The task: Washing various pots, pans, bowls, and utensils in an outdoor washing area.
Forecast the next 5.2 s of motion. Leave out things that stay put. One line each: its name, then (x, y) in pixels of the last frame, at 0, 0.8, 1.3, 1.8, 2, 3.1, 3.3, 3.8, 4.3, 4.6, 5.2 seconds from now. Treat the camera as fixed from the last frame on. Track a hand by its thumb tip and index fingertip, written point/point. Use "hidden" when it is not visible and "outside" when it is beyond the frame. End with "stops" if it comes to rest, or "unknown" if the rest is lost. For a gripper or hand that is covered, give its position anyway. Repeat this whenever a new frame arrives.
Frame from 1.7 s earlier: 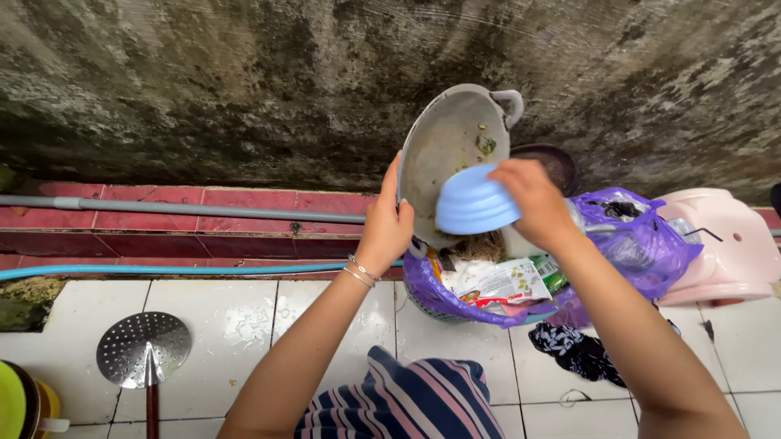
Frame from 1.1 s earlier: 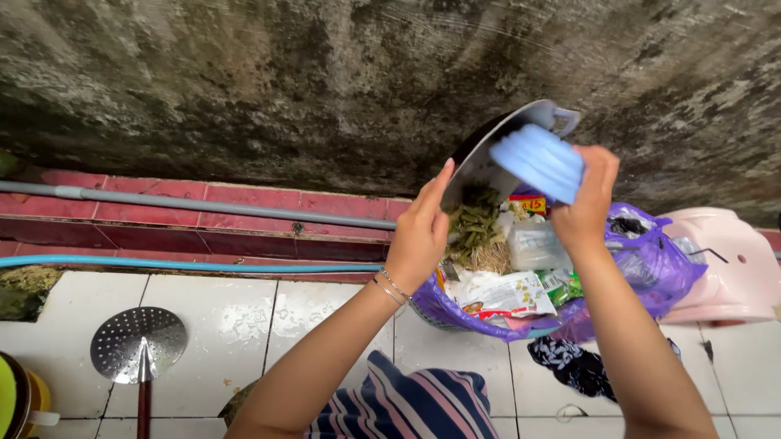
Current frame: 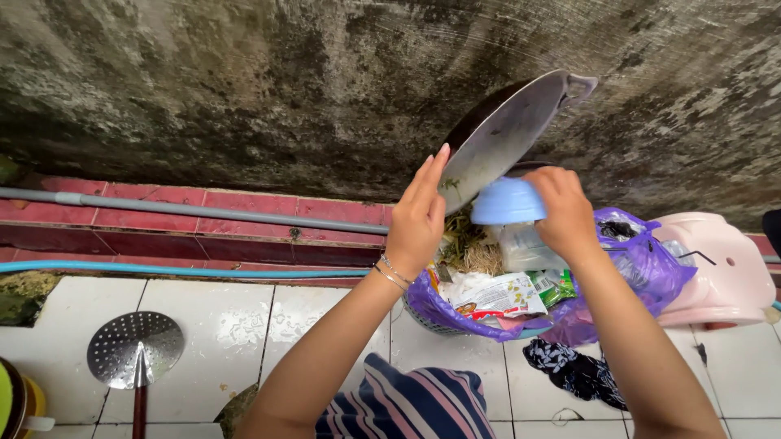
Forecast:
metal wok with two handles: (500, 138) (496, 131) (479, 123) (314, 149) (240, 217) (64, 429) (58, 432) stops
round blue plastic bowl: (508, 202) (486, 205) (513, 201) (480, 145) (382, 166) (112, 390) (97, 397) (46, 415) stops
green plastic bowl: hidden hidden hidden hidden outside outside outside outside outside outside (127, 278)
white food scrap: hidden hidden hidden hidden hidden outside outside outside outside outside (259, 208)
left hand: (435, 194)/(442, 151) (432, 197)/(444, 155) (410, 189)/(407, 148) (276, 197)/(252, 160) (215, 261)/(191, 229) outside outside outside outside outside (57, 316)/(70, 282)
right hand: (543, 213)/(525, 181) (514, 197)/(507, 172) (536, 213)/(528, 189) (507, 156)/(510, 130) (402, 166)/(398, 165) (88, 374)/(120, 353) (48, 405)/(39, 381) outside outside outside (274, 216)/(238, 194)

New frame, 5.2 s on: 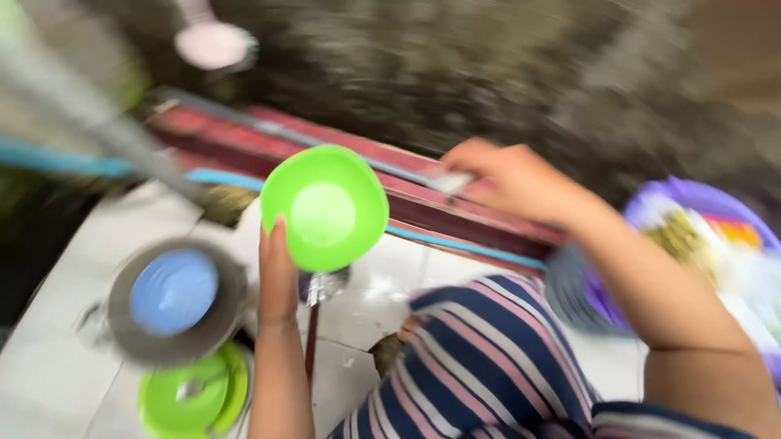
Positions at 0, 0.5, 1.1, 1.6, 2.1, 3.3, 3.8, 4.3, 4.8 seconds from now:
green plastic bowl: (323, 207) (348, 224) (194, 312) (203, 298) stops
white food scrap: (451, 184) (647, 237) stops
red plastic colander: outside outside outside outside outside (343, 238) (310, 248) (284, 257) (203, 321)
small bottle with red cap: outside outside outside outside outside (493, 190) (687, 230) (692, 253) (703, 294)
left hand: (277, 218)/(286, 197) (304, 228)/(323, 223) (166, 338)/(179, 341) outside outside (289, 251)/(293, 255) unknown
right hand: (468, 194)/(446, 166) (662, 245)/(670, 228) (251, 302)/(245, 293) (239, 312)/(241, 319) (221, 384)/(222, 392) (503, 226)/(502, 189) (672, 276)/(694, 268) (652, 251)/(654, 256) (368, 298)/(363, 288)

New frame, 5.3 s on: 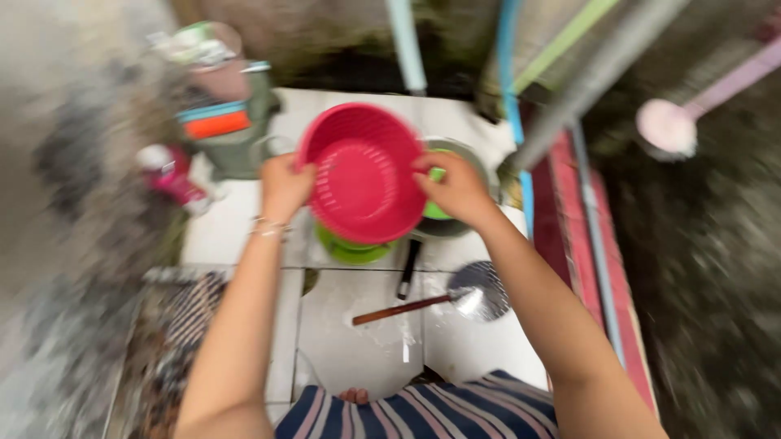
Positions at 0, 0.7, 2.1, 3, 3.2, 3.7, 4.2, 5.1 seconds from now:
red plastic colander: (362, 173) (452, 178) (438, 139) (590, 143) (500, 133) (466, 154) hidden hidden
left hand: (312, 166)/(309, 172) (405, 169)/(407, 179) (389, 183)/(401, 175) (478, 207)/(484, 210) (409, 198)/(414, 197) (214, 398)/(221, 379) outside outside
right hand: (415, 177)/(414, 166) (508, 180)/(503, 156) (484, 169)/(494, 145) (576, 184)/(560, 185) (528, 174)/(522, 169) (499, 131)/(503, 119) (377, 205)/(367, 209) unknown

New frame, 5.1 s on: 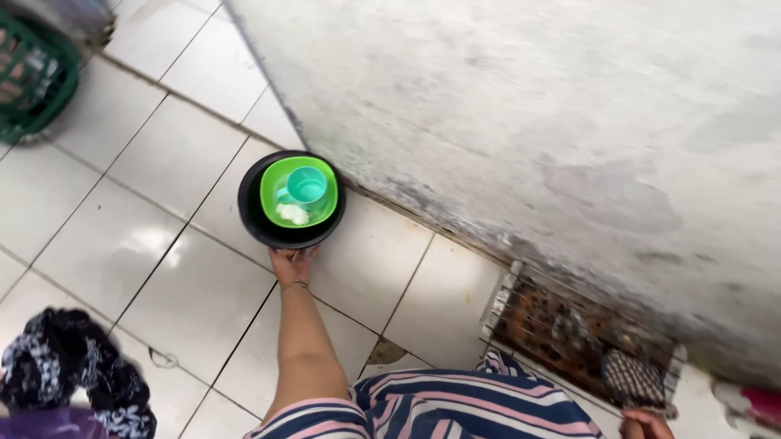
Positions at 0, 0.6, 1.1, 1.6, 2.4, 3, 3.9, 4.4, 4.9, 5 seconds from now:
black inner pot: (292, 200) (317, 196) (432, 258) (456, 269) (671, 359) outside outside outside outside outside
green plastic bowl: (299, 193) (326, 192) (448, 263) (470, 275) (646, 361) outside outside outside outside outside
teal plastic cup: (306, 185) (335, 186) (464, 269) (495, 286) (709, 413) outside outside outside outside outside
square blue plastic bowl: hidden hidden (301, 193) (303, 196) (602, 263) (688, 369) outside stops
white lump of rice: (292, 213) (311, 210) (414, 270) (438, 282) (626, 344) outside outside outside outside outside
left hand: (275, 241)/(283, 225) (298, 231)/(284, 216) (382, 281)/(373, 245) (303, 213)/(313, 221) (564, 278)/(568, 263) (741, 413)/(744, 399) outside outside outside/(663, 435) (617, 422)/(633, 415)

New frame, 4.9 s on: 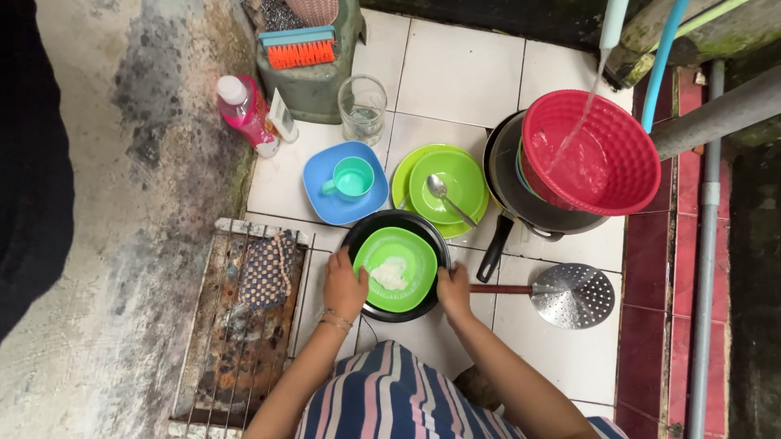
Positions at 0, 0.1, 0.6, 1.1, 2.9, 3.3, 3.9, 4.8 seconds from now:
green plastic bowl: (394, 270) (393, 271) (454, 242) (738, 329) outside (596, 192) (558, 144) (558, 144)
white lump of rice: (389, 273) (388, 276) (445, 219) (757, 311) hidden hidden hidden hidden
left hand: (364, 265)/(351, 245) (361, 270)/(350, 257) (417, 255)/(421, 223) (707, 293)/(754, 261) (780, 421)/outside (461, 380)/(485, 365) outside unknown
right hand: (439, 269)/(452, 260) (433, 268)/(449, 251) (459, 237)/(448, 213) (748, 334)/(743, 306) outside (652, 242)/(637, 243) (604, 230)/(603, 224) unknown

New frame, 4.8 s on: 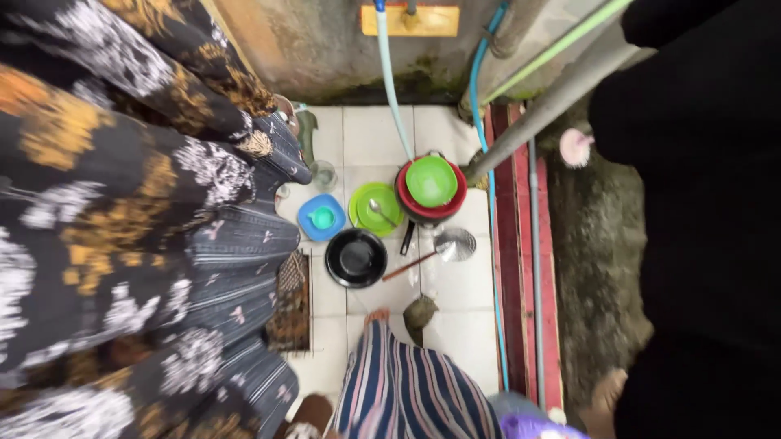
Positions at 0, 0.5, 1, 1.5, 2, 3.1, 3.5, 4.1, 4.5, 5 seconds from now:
metal wok with two handles: (430, 213) (430, 213) (430, 213) (430, 213) (430, 213) (430, 213) (424, 201) (422, 189) (396, 168) (391, 162)
red plastic colander: (431, 191) (431, 191) (431, 191) (431, 191) (431, 191) (431, 191) (431, 191) (429, 164) (400, 141) (390, 132)
black inner pot: (355, 257) (355, 257) (355, 257) (355, 257) (337, 263) (339, 262) (340, 260) (336, 246) (336, 237) (349, 222)
green plastic bowl: (431, 180) (431, 180) (431, 180) (431, 180) (431, 180) (431, 180) (431, 180) (428, 157) (396, 130) (385, 122)
pan with black handle: (410, 227) (410, 227) (410, 227) (410, 227) (410, 227) (410, 227) (410, 227) (408, 217) (381, 197) (370, 190)

